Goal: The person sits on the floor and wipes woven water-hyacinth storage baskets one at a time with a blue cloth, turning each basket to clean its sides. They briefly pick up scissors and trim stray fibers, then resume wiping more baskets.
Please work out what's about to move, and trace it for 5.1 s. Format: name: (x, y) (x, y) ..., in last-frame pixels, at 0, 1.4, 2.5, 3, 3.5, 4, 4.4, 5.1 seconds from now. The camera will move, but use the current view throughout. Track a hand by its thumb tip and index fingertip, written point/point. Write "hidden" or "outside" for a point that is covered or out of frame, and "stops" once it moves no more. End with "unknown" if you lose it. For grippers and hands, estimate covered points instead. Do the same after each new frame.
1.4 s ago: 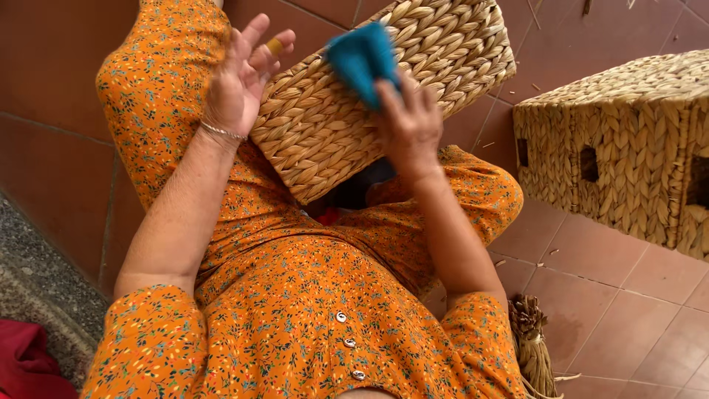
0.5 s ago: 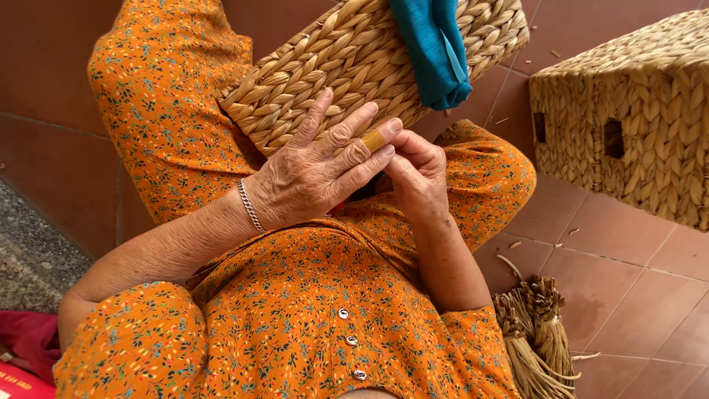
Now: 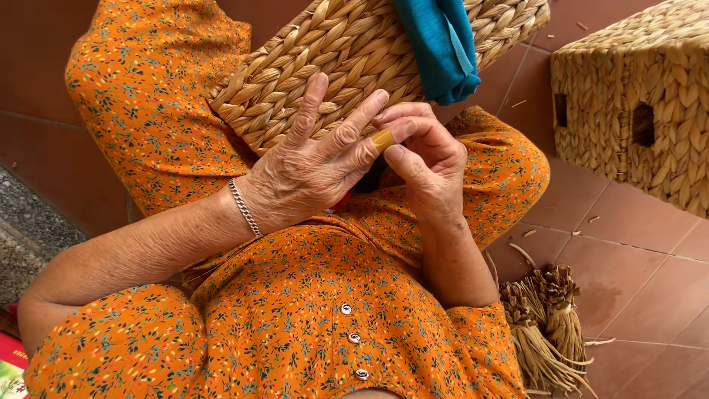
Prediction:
left hand: (357, 169)/(385, 130) (336, 229)/(349, 226) (351, 235)/(361, 223) (304, 189)/(340, 183) (297, 156)/(365, 112) (338, 209)/(374, 125) (347, 214)/(371, 132) (327, 187)/(372, 122)
right hand: (388, 151)/(389, 137) (378, 151)/(387, 142) (371, 138)/(380, 142) (395, 137)/(400, 145) (391, 151)/(401, 150) (380, 161)/(386, 164) (380, 162)/(382, 166) (373, 157)/(379, 160)

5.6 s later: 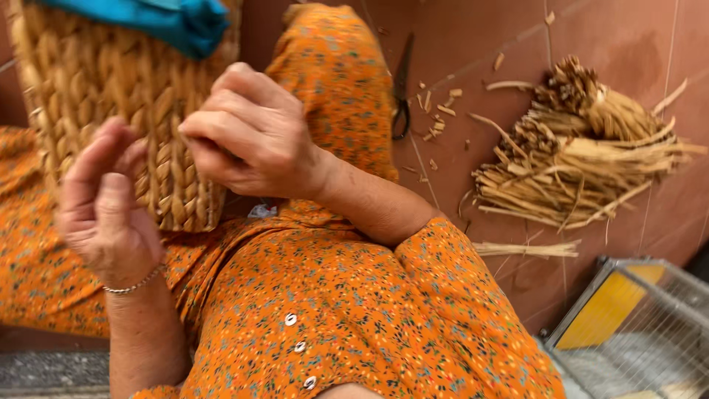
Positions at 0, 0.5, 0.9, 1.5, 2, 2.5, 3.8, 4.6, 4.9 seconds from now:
black metal scissors: (401, 94) (399, 99) (399, 82) (280, 104) (154, 172) (152, 171) (152, 179) (154, 190) (157, 186)
left hand: (111, 175)/(100, 143) (50, 157)/(91, 122) (22, 141)/(90, 74) outside outside outside outside outside outside
right hand: (202, 127)/(198, 123) (386, 118)/(401, 110) (375, 98)/(400, 90) (372, 124)/(264, 99) (218, 134)/(184, 193) (216, 135)/(181, 195) (222, 183)/(184, 185) (216, 176)/(189, 197) (219, 174)/(192, 195)

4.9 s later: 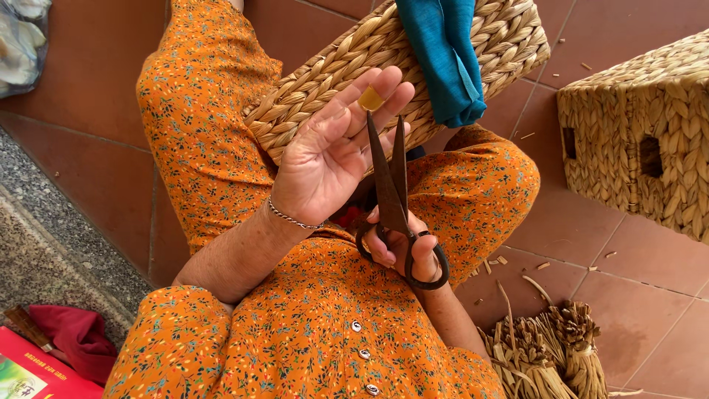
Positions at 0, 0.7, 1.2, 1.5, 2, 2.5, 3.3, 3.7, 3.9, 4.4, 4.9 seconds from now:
black metal scissors: (393, 211) (395, 212) (416, 208) (416, 209) (400, 211) (401, 212) (403, 214) (480, 184) (450, 125) (378, 74) (379, 85)
left hand: (342, 113)/(377, 72) (346, 114)/(384, 73) (381, 139)/(414, 111) (349, 125)/(381, 79) (348, 112)/(384, 70) (357, 116)/(388, 66) (364, 128)/(397, 77) (368, 132)/(391, 86) (365, 132)/(384, 80) (359, 122)/(383, 79) (364, 131)/(382, 75)
right hand: (437, 240)/(371, 215) (440, 241)/(371, 217) (459, 257)/(391, 210) (458, 248)/(391, 212) (444, 242)/(377, 216) (447, 243)/(377, 219) (446, 250)/(380, 217) (497, 236)/(444, 178) (421, 153)/(458, 119) (390, 139)/(399, 130) (422, 117)/(433, 109)

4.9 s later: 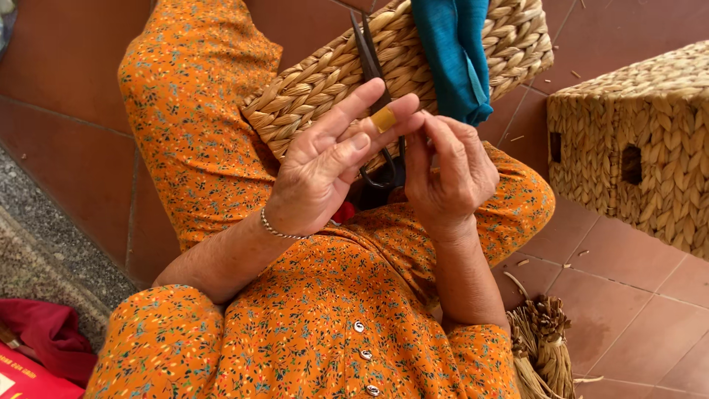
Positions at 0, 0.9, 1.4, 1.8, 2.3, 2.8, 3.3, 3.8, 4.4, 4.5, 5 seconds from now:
blue cloth: (453, 59) (453, 59) (453, 59) (453, 59) (453, 59) (453, 59) (453, 59) (453, 59) (295, 140) (346, 71) (312, 112)
woven water-hyacinth basket: (397, 82) (397, 82) (397, 82) (397, 82) (397, 82) (397, 82) (396, 78) (424, 73) (404, 77) (404, 82) (410, 86)
black metal scissors: (377, 102) (377, 102) (377, 102) (377, 102) (380, 109) (469, 161) (506, 104) (480, 131) stops
left hand: (361, 139)/(379, 82) (380, 154)/(389, 88) (371, 153)/(380, 87) (349, 105)/(363, 67) (319, 71)/(343, 48) (355, 106)/(365, 62) (369, 118)/(376, 69) (324, 79)/(313, 37) (289, 68)/(282, 96) (289, 68)/(279, 98) (296, 71)/(283, 101)
right hand: (417, 125)/(429, 119) (398, 129)/(406, 132) (446, 107)/(448, 107) (397, 123)/(406, 120) (378, 168)/(395, 139) (455, 180)/(483, 160) (499, 114)/(519, 105) (573, 52)/(570, 49) (333, 167)/(316, 153) (385, 98)/(373, 89) (337, 152)/(326, 131)

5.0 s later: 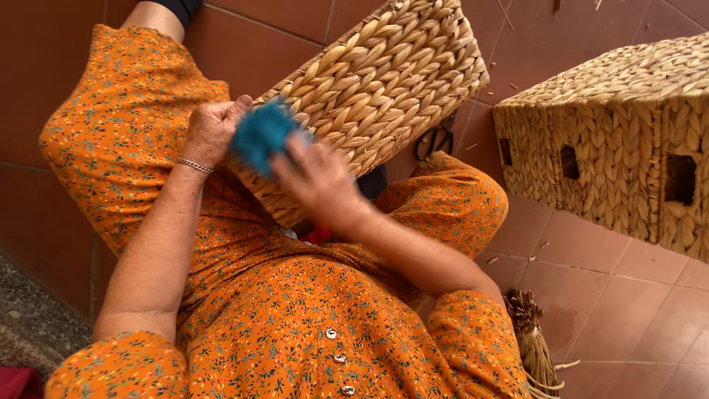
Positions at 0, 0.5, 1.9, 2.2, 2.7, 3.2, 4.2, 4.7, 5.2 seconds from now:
blue cloth: (266, 137) (483, 12) (408, 30) (347, 76) (467, 9) (291, 135) (499, 43) (507, 63) (423, 148)
woven water-hyacinth basket: (360, 105) (340, 110) (352, 121) (349, 108) (339, 106) (355, 107) (354, 108) (371, 128) (446, 48)
left hand: (248, 98)/(238, 129) (247, 100)/(234, 129) (260, 116)/(241, 72) (269, 118)/(253, 70) (270, 117)/(259, 69) (249, 103)/(233, 69) (290, 63)/(289, 64) (386, 12)/(375, 44) (302, 86)/(304, 90)
right hand: (297, 174)/(283, 154) (462, 37)/(475, 18) (426, 72)/(417, 52) (362, 122)/(354, 102) (452, 55)/(487, 8) (347, 155)/(322, 133) (495, 57)/(522, 32) (517, 80)/(519, 65) (435, 212)/(474, 177)

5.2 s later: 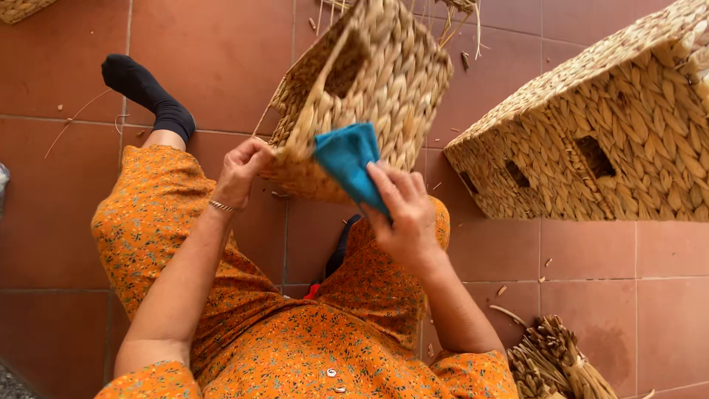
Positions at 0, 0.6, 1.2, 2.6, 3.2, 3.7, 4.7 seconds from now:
blue cloth: (351, 161) (391, 26) (333, 21) outside (469, 84) (404, 99) (154, 114)
woven water-hyacinth basket: (357, 100) (334, 112) (309, 103) (320, 101) (369, 110) (286, 116) (271, 150)
left hand: (265, 148)/(269, 153) (266, 133)/(267, 160) (248, 115)/(263, 119) (250, 106)/(263, 123) (325, 105)/(325, 118) (195, 154)/(215, 147) (174, 171)/(190, 167)
right hand: (369, 201)/(377, 160) (398, 53)/(410, 12) (359, 48)/(354, 19) (377, 40)/outside (469, 97)/(463, 84) (407, 108)/(415, 94) (214, 154)/(192, 124)

